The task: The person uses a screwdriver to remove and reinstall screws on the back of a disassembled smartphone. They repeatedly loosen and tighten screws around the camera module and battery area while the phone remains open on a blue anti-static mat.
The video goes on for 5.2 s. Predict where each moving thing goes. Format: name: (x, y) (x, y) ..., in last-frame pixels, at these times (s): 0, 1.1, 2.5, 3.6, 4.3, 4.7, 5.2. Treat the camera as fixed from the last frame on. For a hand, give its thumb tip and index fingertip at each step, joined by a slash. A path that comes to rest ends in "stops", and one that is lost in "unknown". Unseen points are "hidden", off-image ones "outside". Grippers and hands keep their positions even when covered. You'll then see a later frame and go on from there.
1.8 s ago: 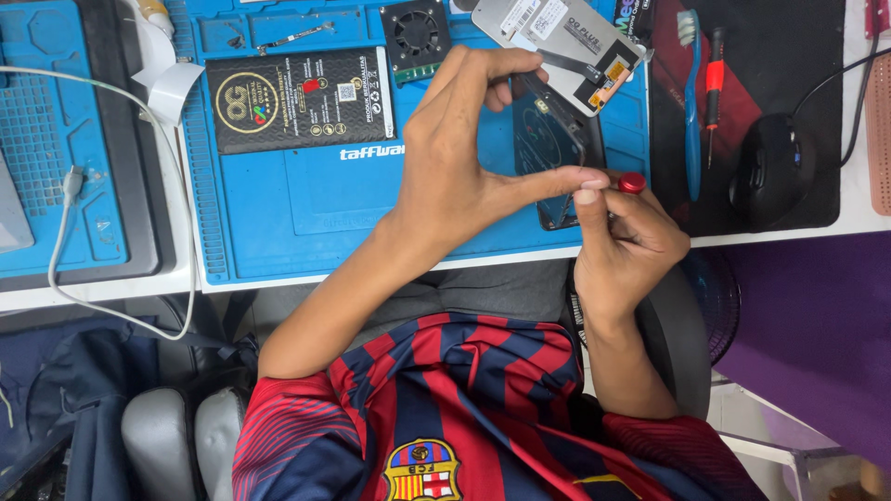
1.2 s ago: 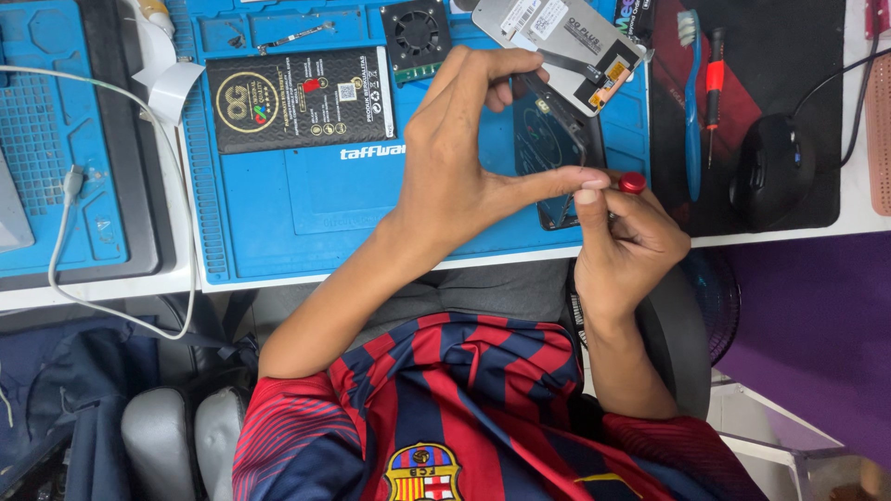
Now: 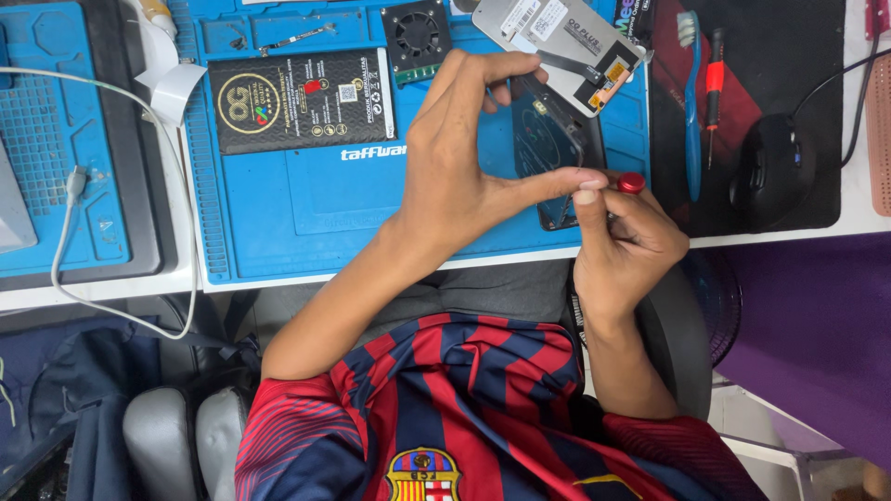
black smartphone with its back open: (547, 145) (518, 166) (538, 292) (538, 294) (519, 300) (515, 284) (527, 235)
silver screwdriver with red cap: (626, 196) (607, 220) (646, 272) (653, 242) (641, 249) (609, 259) (588, 199)
left hand: (593, 173)/(529, 62) (545, 201)/(491, 65) (462, 253)/(593, 162) (459, 223)/(577, 165) (438, 211)/(587, 180) (436, 238)/(558, 152) (466, 207)/(530, 146)
right hand: (582, 185)/(584, 183) (558, 214)/(563, 206) (541, 297)/(566, 254) (560, 246)/(574, 228) (553, 256)/(565, 233) (530, 271)/(534, 250) (549, 207)/(571, 159)

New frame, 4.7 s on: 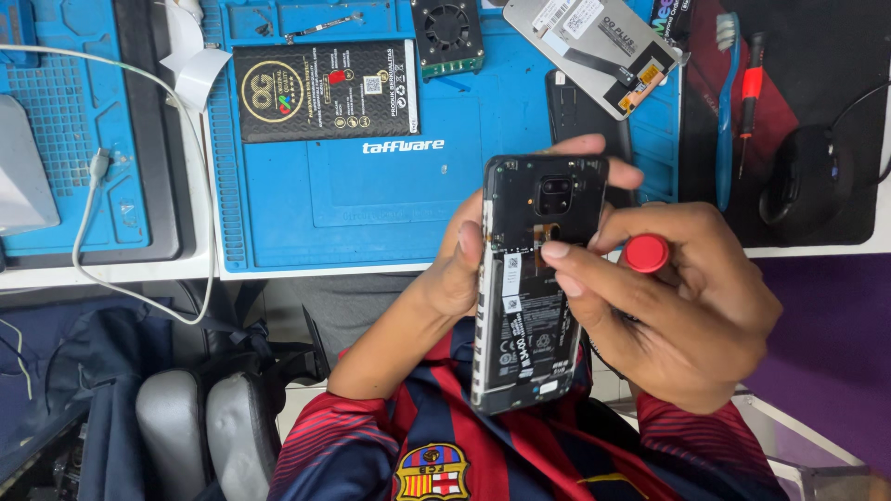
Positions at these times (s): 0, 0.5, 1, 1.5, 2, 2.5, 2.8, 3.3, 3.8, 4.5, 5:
black smartphone with its back open: (539, 283) (554, 232) (564, 221) (557, 229) (558, 203) (541, 181) (545, 160) (529, 171) (525, 178) (569, 194) (570, 193)
silver screwdriver with red cap: (642, 264) (622, 198) (618, 218) (612, 231) (608, 200) (639, 170) (619, 209) (614, 224) (600, 236) (627, 219) hidden
left hand: (462, 231)/(593, 147) (495, 199)/(564, 138) (536, 212)/(529, 164) (541, 213)/(532, 173) (499, 213)/(558, 161) (541, 231)/(532, 147) (569, 234)/(493, 123) (519, 258)/(538, 163) (469, 265)/(563, 196) (559, 308)/(530, 141) (578, 302)/(520, 148)
right hand: (555, 270)/(563, 249) (579, 204)/(607, 154) (588, 196)/(614, 172) (584, 201)/(614, 180) (598, 167)/(602, 132) (578, 146)/(604, 95) (582, 213)/(607, 119) (542, 249)/(614, 123) (496, 253)/(602, 130) (559, 277)/(625, 119) (570, 265)/(611, 111)

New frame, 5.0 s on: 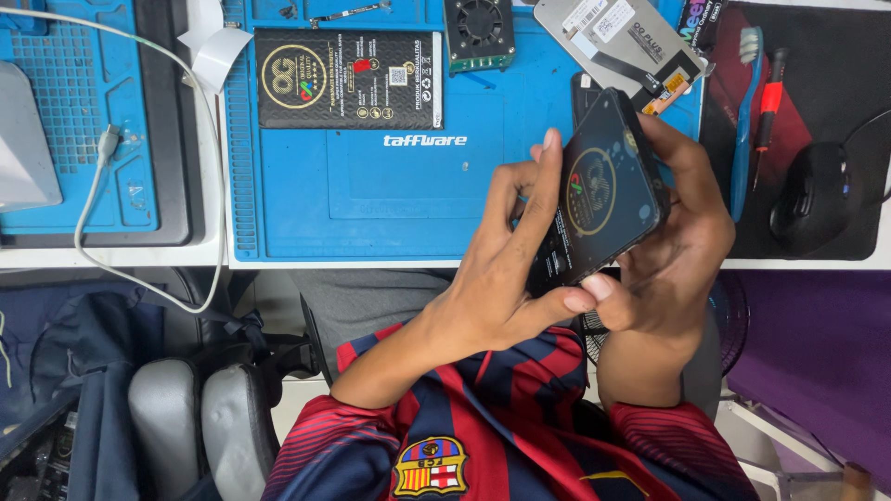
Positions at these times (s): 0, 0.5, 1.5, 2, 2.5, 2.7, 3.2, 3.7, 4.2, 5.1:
black smartphone with its back open: (594, 198) (604, 194) (616, 173) (613, 172) (588, 165) (557, 180) (525, 207) (522, 201) (524, 197) (560, 179)
silver screwdriver with red cap: hidden hidden hidden hidden hidden (628, 187) (574, 195) (569, 179) (571, 177) (616, 136)
left hand: (598, 307)/(544, 150) (606, 298)/(522, 139) (597, 295)/(478, 129) (600, 287)/(484, 128) (572, 295)/(445, 101) (521, 266)/(467, 113) (486, 247)/(493, 230) (502, 235)/(508, 215) (503, 233)/(507, 216) (547, 210)/(535, 179)
right hand: (595, 270)/(638, 118) (612, 258)/(641, 125) (652, 227)/(611, 110) (647, 224)/(600, 106) (605, 223)/(628, 116) (552, 252)/(615, 149) (530, 257)/(571, 148) (527, 254)/(555, 147) (529, 250)/(560, 140) (575, 207)/(569, 97)

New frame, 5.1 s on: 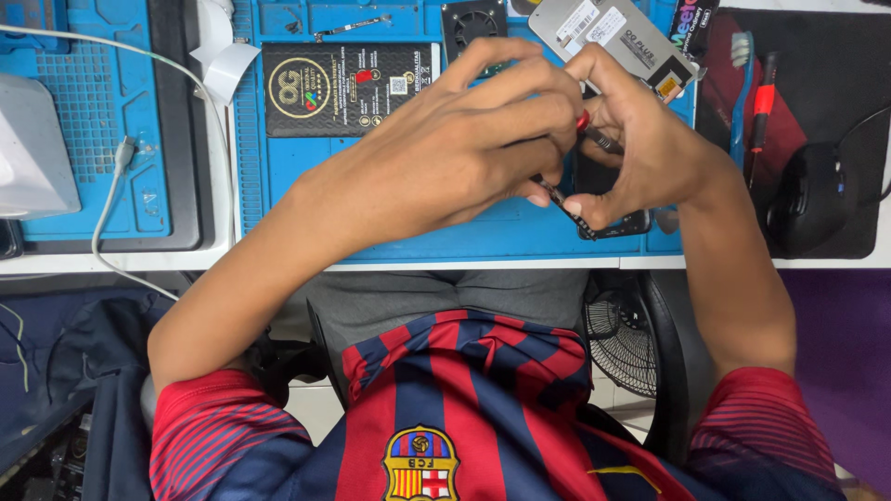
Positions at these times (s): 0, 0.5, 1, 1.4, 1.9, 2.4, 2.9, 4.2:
black smartphone with its back open: (551, 178) (554, 166) (505, 155) (483, 186) (479, 199) stops
silver screwdriver with red cap: (603, 139) (594, 123) (572, 129) (501, 175) (509, 193) (491, 149) (480, 178) (463, 190)
left hand: (539, 205)/(527, 176) (540, 177)/(530, 149) (486, 181)/(486, 164) (429, 231)/(428, 218) (439, 243)/(428, 156) (442, 255)/(431, 163) (444, 253)/(435, 166) (443, 255)/(436, 171)
right hand: (565, 207)/(559, 102) (574, 184)/(533, 62) (541, 202)/(514, 103) (484, 235)/(463, 121) (486, 236)/(468, 141) (500, 119)/(511, 116) (476, 164)/(492, 152) (457, 193)/(448, 156)

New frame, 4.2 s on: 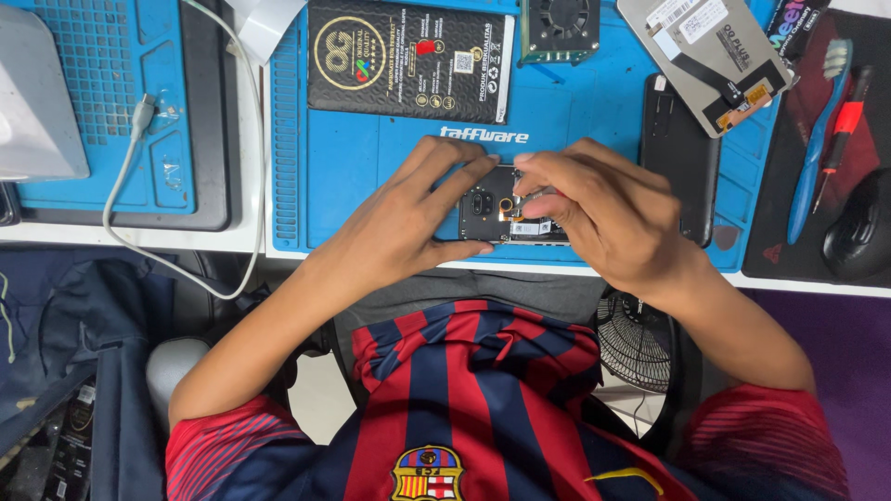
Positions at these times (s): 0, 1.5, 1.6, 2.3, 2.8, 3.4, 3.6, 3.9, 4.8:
silver screwdriver with red cap: (535, 195) (549, 212) (550, 212) (541, 214) (554, 215) (536, 211) (540, 212) (536, 206) (543, 177)
left hand: (485, 254)/(492, 162) (487, 258)/(495, 171) (487, 258)/(494, 172) (487, 257)/(495, 176) (486, 256)/(495, 173) (488, 256)/(498, 175) (490, 259)/(499, 172) (495, 255)/(504, 178) (495, 224)/(503, 204)
right hand: (522, 195)/(528, 156) (559, 192)/(559, 157) (557, 192)/(558, 158) (546, 203)/(535, 162) (528, 214)/(576, 183) (526, 208)/(533, 174) (536, 215)/(541, 169) (525, 206)/(537, 159) (535, 174)/(561, 117)

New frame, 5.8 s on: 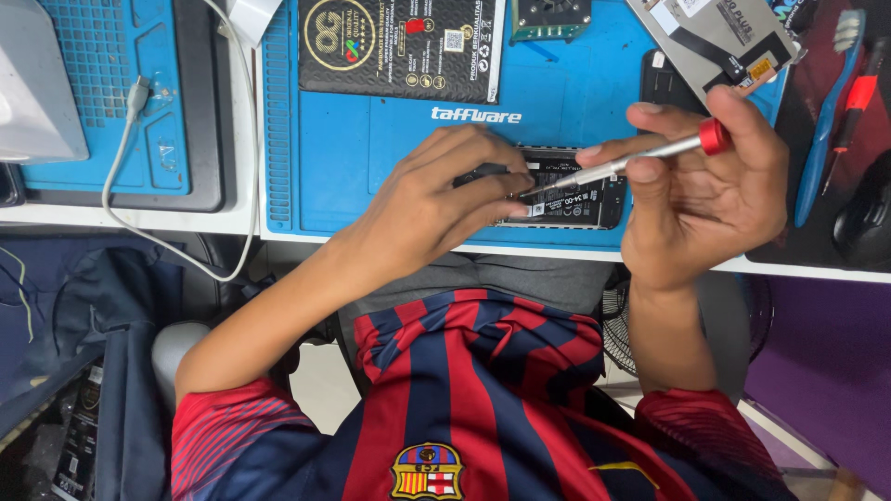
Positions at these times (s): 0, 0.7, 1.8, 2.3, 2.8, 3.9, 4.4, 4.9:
silver screwdriver with red cap: (624, 164) (843, 154) (541, 129) (515, 151) (517, 144) (509, 139) (480, 183) hidden
left hand: (518, 222)/(520, 191) (644, 167)/(654, 155) (467, 215)/(482, 162) (476, 214)/(493, 156) (478, 179)/(491, 151) (451, 159)/(452, 142) (468, 123)/(470, 106) (630, 147)/(638, 143)
right hand: (647, 156)/(727, 89) (866, 148)/outside (539, 119)/(571, 70) (502, 146)/(507, 108) (505, 132)/(512, 81) (496, 143)/(526, 73) (465, 179)/(467, 137) (466, 214)/(451, 191)

